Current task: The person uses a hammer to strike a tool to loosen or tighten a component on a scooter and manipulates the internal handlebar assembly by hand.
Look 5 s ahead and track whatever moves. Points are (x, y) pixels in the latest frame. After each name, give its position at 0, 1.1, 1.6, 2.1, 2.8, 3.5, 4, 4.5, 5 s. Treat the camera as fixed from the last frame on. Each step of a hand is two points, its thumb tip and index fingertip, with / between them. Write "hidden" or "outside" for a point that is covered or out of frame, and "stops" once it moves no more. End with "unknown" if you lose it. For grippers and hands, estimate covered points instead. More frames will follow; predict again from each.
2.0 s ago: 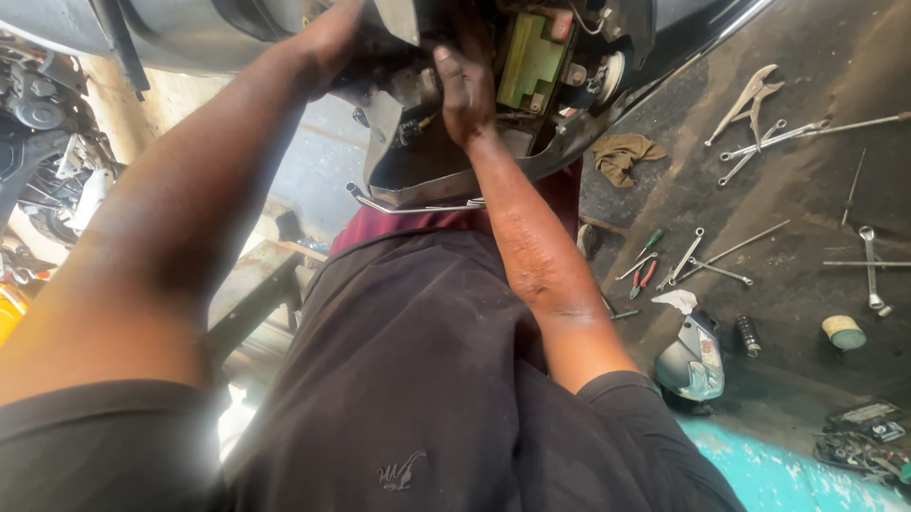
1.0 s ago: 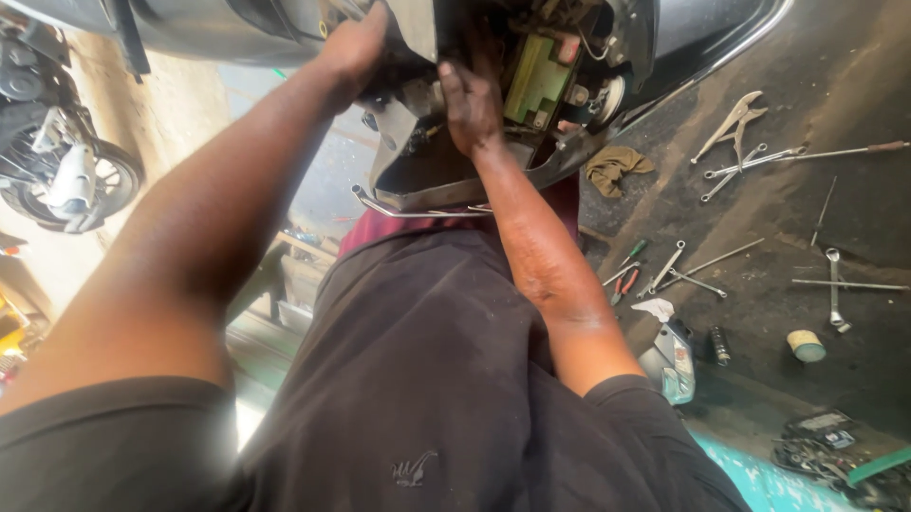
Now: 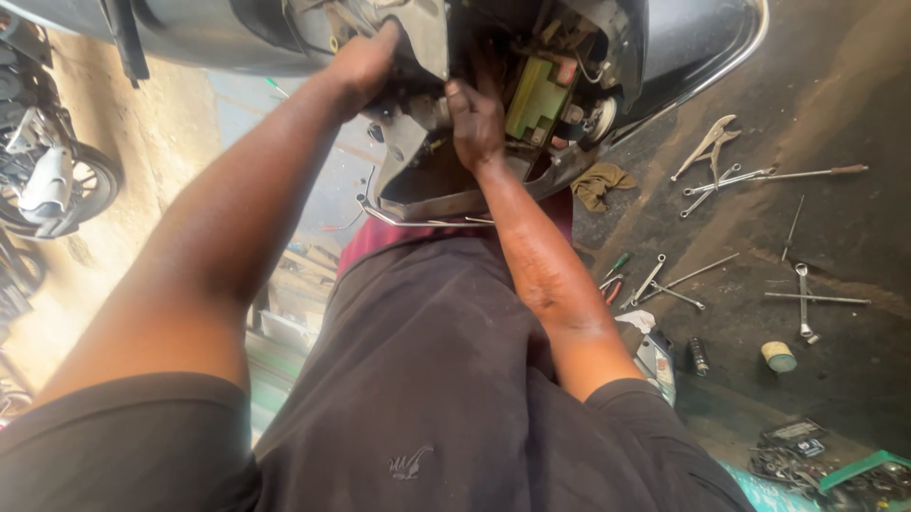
left hand: (394, 19)/(403, 59) (395, 11)/(407, 64) (395, 9)/(407, 63) (394, 7)/(404, 59) (393, 12)/(402, 60) (390, 10)/(400, 63) (390, 16)/(402, 70) (390, 17)/(398, 72) (399, 20)/(411, 77)
right hand: (455, 83)/(441, 74) (445, 83)/(442, 60) (449, 78)/(447, 63) (444, 72)/(444, 60) (438, 70)/(440, 67) (435, 75)/(436, 61) (428, 77)/(431, 64) (425, 84)/(430, 66) (422, 83)/(426, 68)

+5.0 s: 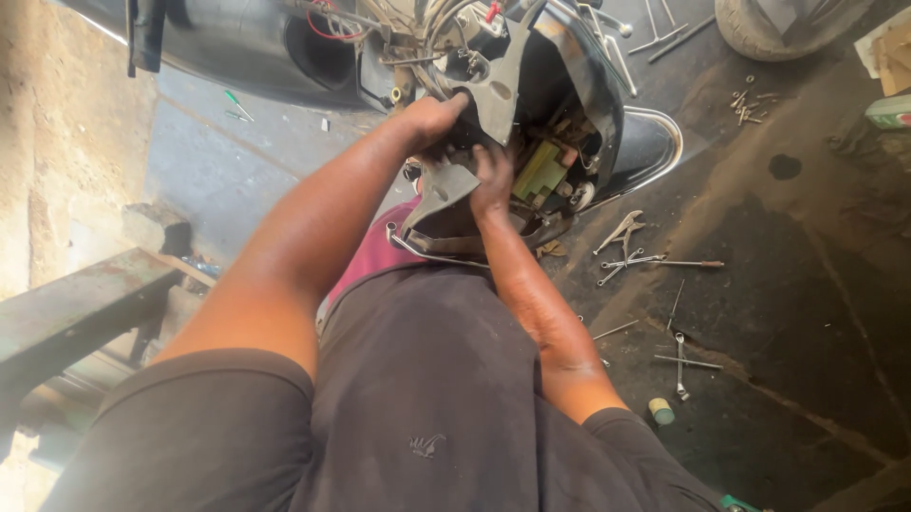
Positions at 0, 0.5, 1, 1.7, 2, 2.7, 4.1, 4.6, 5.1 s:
left hand: (466, 95)/(458, 138) (466, 100)/(451, 132) (470, 101)/(452, 123) (471, 105)/(456, 122) (473, 94)/(444, 122) (476, 96)/(448, 122) (477, 112)/(468, 121) (469, 139)/(453, 133) (466, 141)/(453, 132)
right hand: (477, 147)/(476, 135) (473, 153)/(478, 142) (461, 161)/(510, 131) (474, 144)/(504, 122) (478, 145)/(487, 129) (476, 145)/(487, 126) (466, 154)/(474, 128) (477, 155)/(472, 128) (480, 159)/(475, 132)

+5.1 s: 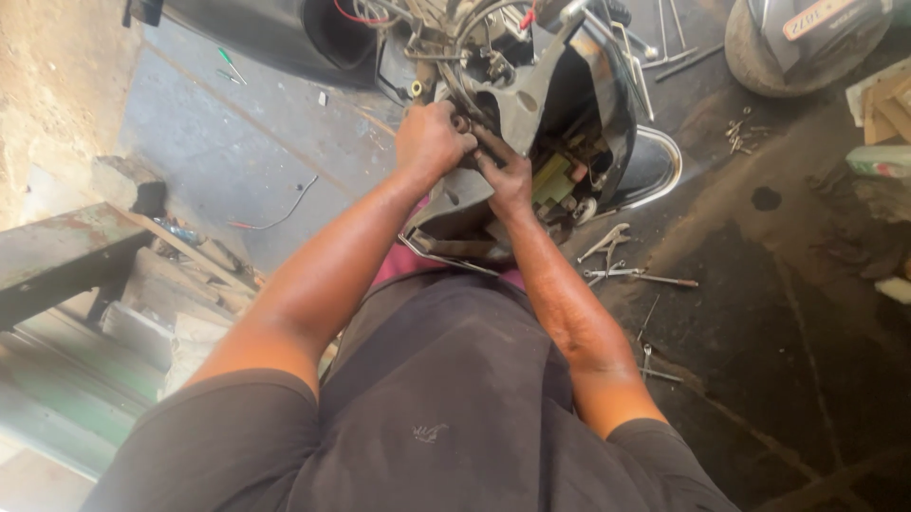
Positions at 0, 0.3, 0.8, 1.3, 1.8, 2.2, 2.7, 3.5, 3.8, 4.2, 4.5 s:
metal steering ring nut: (461, 124) (461, 124) (461, 119) (450, 113) (437, 96) (222, 2) outside (543, 164) (553, 168) hidden hidden
left hand: (470, 137)/(457, 126) (466, 136)/(455, 113) (467, 133)/(457, 116) (459, 140)/(451, 121) (446, 121)/(436, 92) (248, 6)/outside outside (542, 171)/(532, 161) (554, 166)/(543, 159) (566, 145)/(560, 161) (566, 141)/(563, 163)
right hand: (480, 157)/(478, 128) (477, 160)/(476, 128) (476, 159)/(476, 125) (469, 162)/(461, 135) (472, 160)/(467, 127) (544, 212)/(545, 187) (565, 288)/(578, 274) (589, 252)/(599, 237) (571, 194)/(574, 178) (570, 190)/(565, 176) (566, 188)/(559, 187)

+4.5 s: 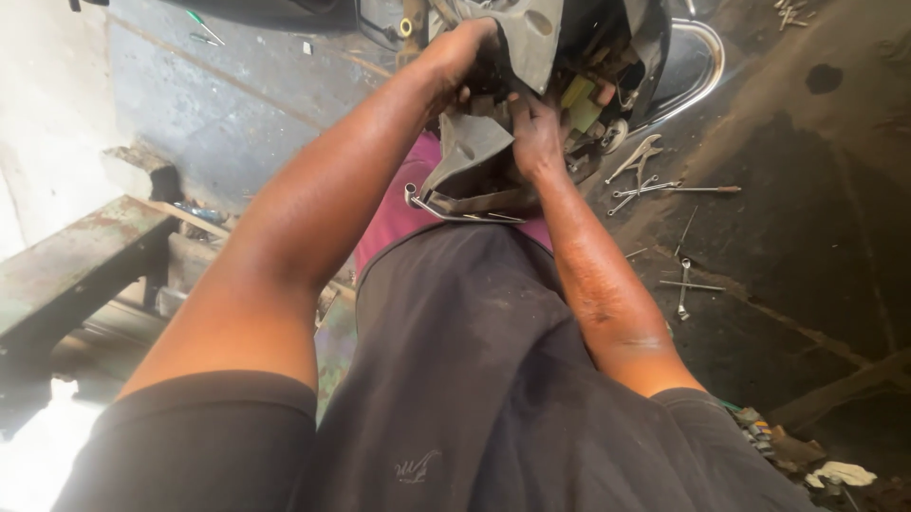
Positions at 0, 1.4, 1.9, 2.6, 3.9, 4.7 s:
left hand: (492, 35)/(498, 65) (495, 34)/(501, 70) (492, 35)/(502, 64) (498, 33)/(506, 63) (489, 80)/(490, 85) (498, 80)/(495, 91)
right hand: (513, 97)/(510, 97) (509, 102)/(513, 83) (511, 99)/(516, 79) (511, 99)/(521, 78) (558, 107)/(566, 86) (492, 106)/(498, 81)

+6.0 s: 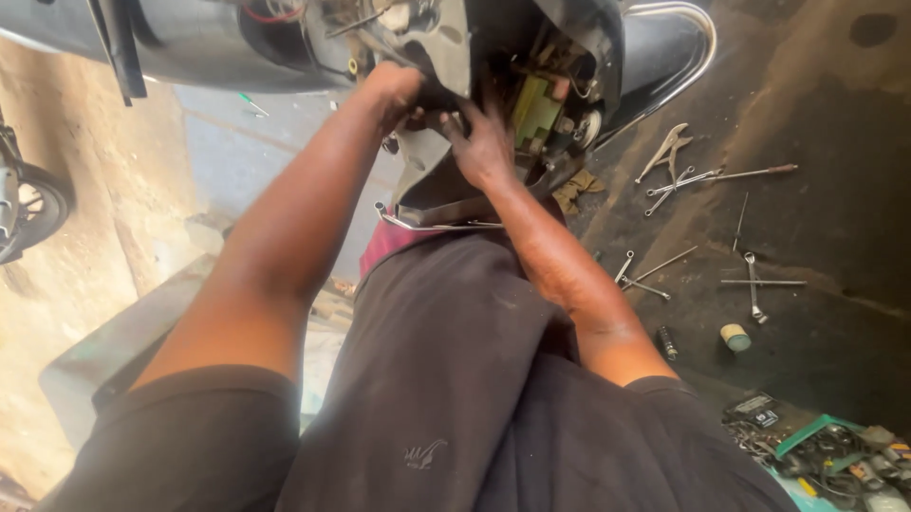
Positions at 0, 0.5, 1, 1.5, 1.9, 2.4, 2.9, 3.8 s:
left hand: (441, 90)/(441, 99) (428, 81)/(438, 88) (432, 80)/(438, 85) (426, 80)/(435, 84) (430, 77)/(434, 81) (429, 83)/(433, 91) (428, 86)/(434, 89) (429, 76)/(434, 88)

